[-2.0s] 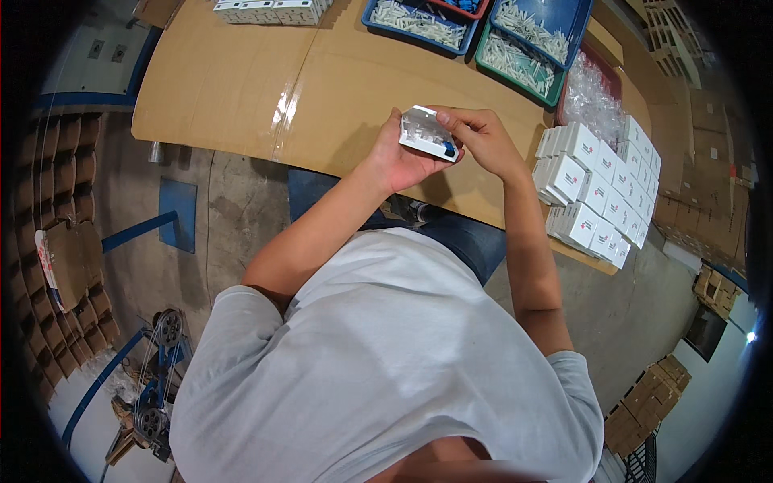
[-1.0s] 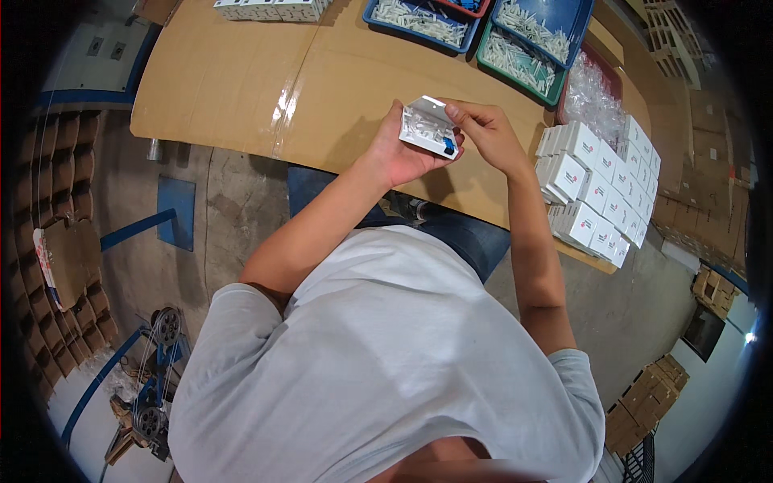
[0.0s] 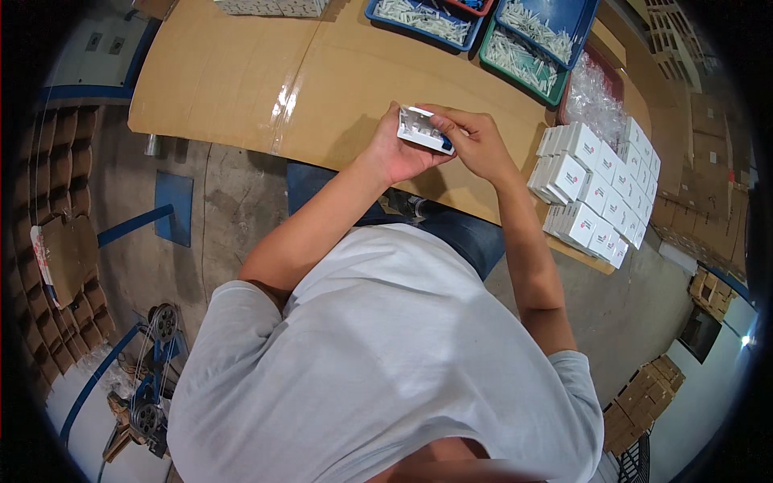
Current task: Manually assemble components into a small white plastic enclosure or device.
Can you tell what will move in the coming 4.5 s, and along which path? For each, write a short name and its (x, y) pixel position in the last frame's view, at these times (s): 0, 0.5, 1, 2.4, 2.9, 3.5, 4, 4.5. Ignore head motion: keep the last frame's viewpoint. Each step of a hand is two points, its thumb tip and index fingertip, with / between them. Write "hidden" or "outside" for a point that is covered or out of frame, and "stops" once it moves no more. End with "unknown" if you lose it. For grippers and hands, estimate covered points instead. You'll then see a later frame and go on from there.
small white cardboard box: (424, 130) (422, 139) (425, 140) (424, 134) (421, 132) (448, 146) (455, 174) (460, 196)
left hand: (397, 103)/(441, 107) (390, 112)/(441, 118) (400, 112)/(441, 118) (406, 102)/(442, 111) (391, 97)/(436, 109) (407, 99)/(462, 102) (452, 192)/(472, 151) (456, 222)/(484, 168)
right hand: (436, 120)/(424, 112) (434, 130)/(421, 121) (435, 130)/(421, 123) (435, 127)/(419, 117) (433, 129)/(416, 116) (452, 152)/(483, 98) (461, 190)/(477, 147) (504, 197)/(482, 161)

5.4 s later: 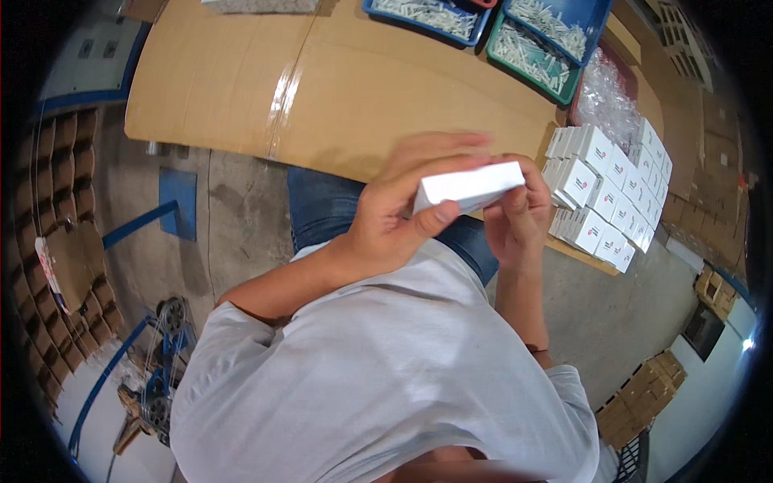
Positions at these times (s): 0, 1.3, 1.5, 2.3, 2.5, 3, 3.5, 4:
small white cardboard box: (469, 190) (462, 176) (462, 170) (450, 172) (450, 173) (456, 164) (465, 168) (467, 159)
left hand: (455, 215)/(474, 161) (438, 194)/(438, 147) (439, 187)/(443, 142) (445, 188)/(453, 154) (443, 187)/(449, 155) (426, 171)/(429, 131) (434, 178)/(439, 137) (437, 175)/(439, 127)
right hand: (517, 203)/(493, 157) (474, 198)/(489, 169) (472, 195)/(486, 164) (463, 187)/(473, 158) (460, 187)/(474, 158) (466, 203)/(483, 152) (472, 192)/(487, 159) (473, 185)/(483, 146)

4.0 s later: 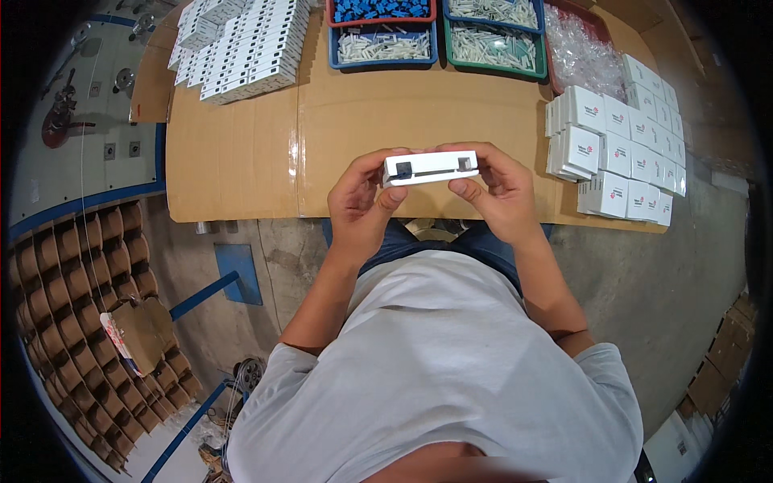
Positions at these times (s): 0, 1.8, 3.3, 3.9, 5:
small white cardboard box: (431, 168) (425, 162) (446, 171) (437, 170) (451, 143)
left hand: (407, 191)/(398, 150) (440, 191)/(431, 162) (426, 194)/(405, 143) (427, 185)/(419, 157) (417, 150)/(417, 129)
right hand: (447, 189)/(444, 152) (484, 174)/(451, 135) (454, 203)/(452, 151) (445, 188)/(444, 159) (441, 159)/(445, 138)

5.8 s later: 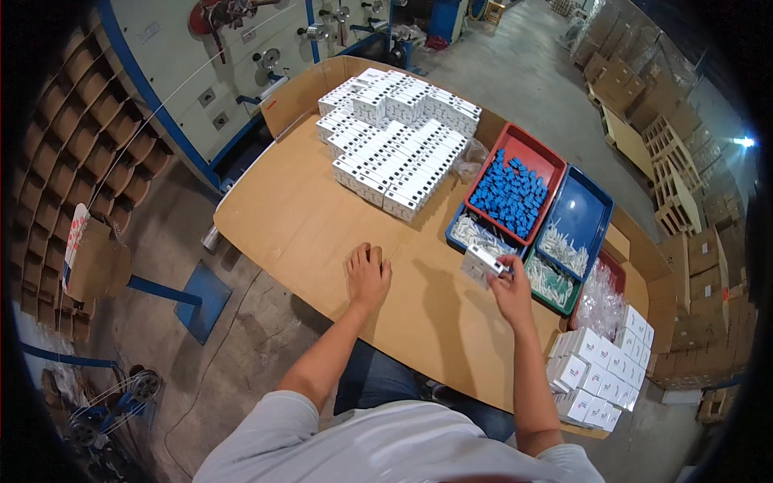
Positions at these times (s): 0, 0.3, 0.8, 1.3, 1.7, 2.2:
small white cardboard box: (484, 266) (447, 170) (409, 112) (400, 114) stops
right hand: (489, 276)/(498, 262) (459, 174)/(467, 161) (417, 114)/(426, 109) (408, 114)/(417, 110) (406, 114)/(417, 109) (411, 126)/(423, 120)

